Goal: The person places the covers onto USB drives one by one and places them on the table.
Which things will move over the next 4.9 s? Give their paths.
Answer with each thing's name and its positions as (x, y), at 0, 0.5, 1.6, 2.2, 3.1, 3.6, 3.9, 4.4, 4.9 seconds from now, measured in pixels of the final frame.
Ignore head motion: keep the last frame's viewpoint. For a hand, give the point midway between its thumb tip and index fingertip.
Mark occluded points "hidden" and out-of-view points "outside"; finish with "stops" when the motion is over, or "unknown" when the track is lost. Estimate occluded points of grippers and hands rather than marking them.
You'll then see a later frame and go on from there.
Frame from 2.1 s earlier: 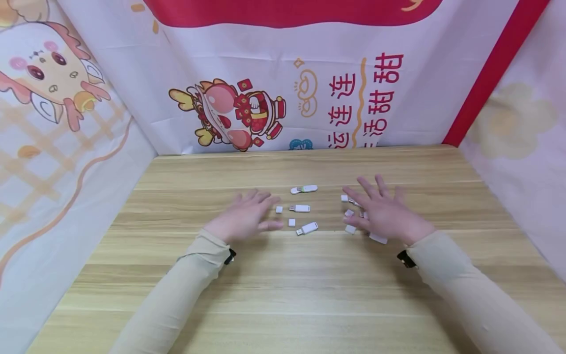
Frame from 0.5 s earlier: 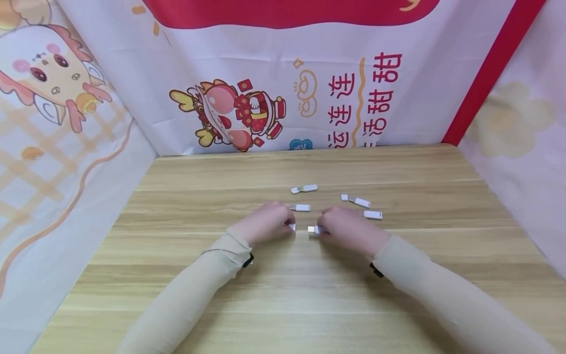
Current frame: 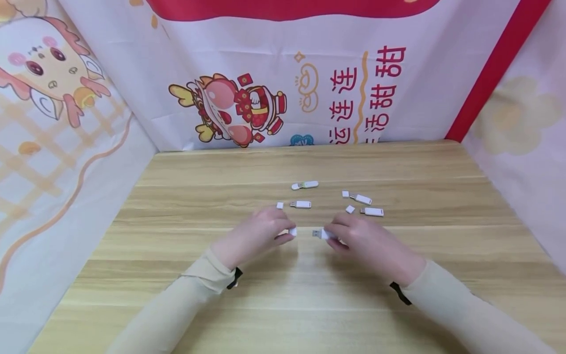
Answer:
white USB cap: (293, 232) (297, 239) (304, 242) (308, 240) (310, 238) (312, 237) (314, 237) stops
left hand: (292, 234) (294, 241) (300, 244) (303, 239) (307, 239) (310, 239) (312, 239) stops

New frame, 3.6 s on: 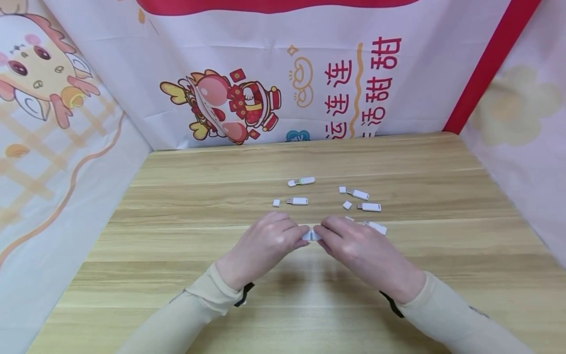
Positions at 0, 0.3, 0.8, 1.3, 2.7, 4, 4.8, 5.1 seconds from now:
white USB drive: (317, 235) (317, 234) (319, 234) (319, 233) (318, 241) (278, 230) (277, 221) (278, 221)
white USB cap: (307, 236) (309, 235) (311, 235) (312, 234) (309, 242) (271, 229) (271, 222) (272, 222)
left hand: (305, 238) (307, 237) (309, 235) (310, 234) (306, 244) (269, 233) (267, 224) (268, 224)
right hand: (314, 238) (316, 235) (320, 235) (319, 234) (313, 243) (273, 231) (275, 223) (276, 223)

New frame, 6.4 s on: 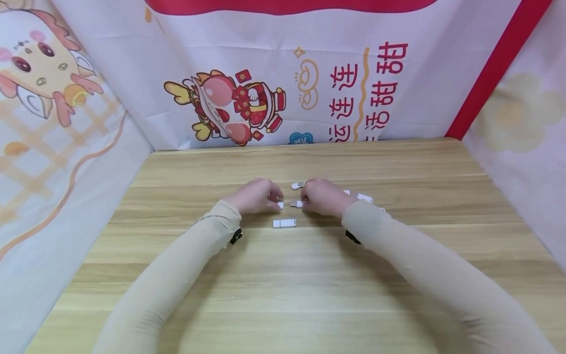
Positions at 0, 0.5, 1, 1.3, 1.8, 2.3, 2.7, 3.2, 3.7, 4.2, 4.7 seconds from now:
white USB drive: (300, 204) (300, 204) (310, 201) (321, 212) (333, 234) (341, 239) (339, 241) (336, 242) stops
white USB cap: (280, 205) (281, 203) (281, 202) (285, 216) (300, 237) (307, 241) (310, 242) (314, 242) stops
left hand: (279, 205) (279, 206) (280, 204) (284, 217) (298, 239) (305, 243) (310, 243) (312, 244) stops
right hand: (298, 204) (295, 206) (305, 205) (316, 216) (329, 236) (337, 241) (335, 242) (332, 243) stops

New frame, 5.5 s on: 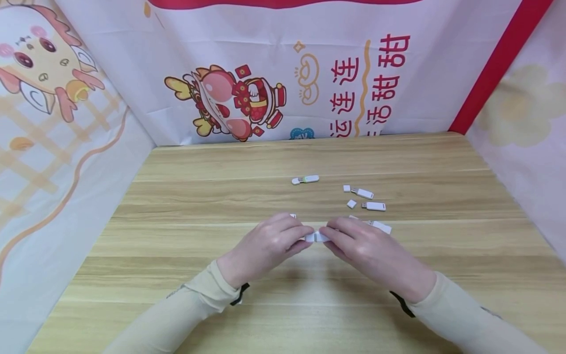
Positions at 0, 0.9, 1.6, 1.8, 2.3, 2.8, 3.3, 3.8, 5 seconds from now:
white USB drive: (322, 236) (313, 227) (302, 202) (297, 197) (294, 194) (291, 201) (289, 206) (289, 206) (294, 207)
white USB cap: (310, 237) (304, 228) (293, 203) (289, 198) (286, 195) (283, 203) stops
left hand: (309, 239) (302, 229) (293, 206) (289, 201) (284, 198) (282, 204) (280, 208) (279, 209) (295, 182)
right hand: (317, 238) (312, 230) (300, 206) (295, 202) (289, 198) (286, 204) (286, 207) (288, 206) (307, 176)

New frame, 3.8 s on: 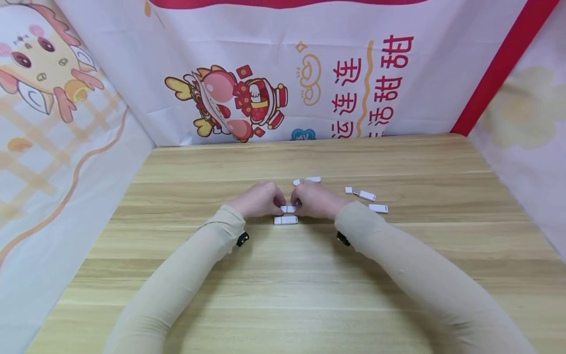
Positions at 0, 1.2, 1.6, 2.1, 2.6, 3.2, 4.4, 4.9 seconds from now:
white USB drive with green band: (312, 179) (316, 178) (314, 179) (325, 185) (345, 201) (359, 237) (348, 241) (346, 239)
rounded white USB cap: (296, 182) (300, 181) (300, 180) (300, 182) (300, 194) (308, 228) (314, 237) (319, 235)
left hand: (280, 210) (297, 183) (296, 185) (297, 186) (299, 197) (306, 229) (313, 236) (316, 236)
right hand: (290, 208) (309, 177) (307, 182) (320, 187) (336, 204) (347, 232) (335, 239) (334, 237)

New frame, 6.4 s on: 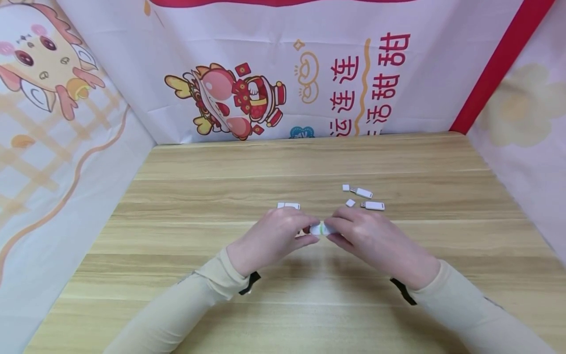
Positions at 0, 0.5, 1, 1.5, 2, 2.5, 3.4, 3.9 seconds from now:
white USB drive with green band: (327, 228) (326, 228) (327, 220) (326, 199) (323, 193) (317, 196) stops
rounded white USB cap: (315, 230) (315, 229) (318, 220) (319, 199) (317, 193) (312, 196) (307, 193) (307, 195)
left hand: (315, 234) (317, 231) (320, 222) (319, 202) (314, 195) (308, 198) (302, 194) (314, 186)
right hand: (323, 233) (323, 232) (326, 222) (324, 203) (319, 196) (313, 197) (313, 191) (340, 184)

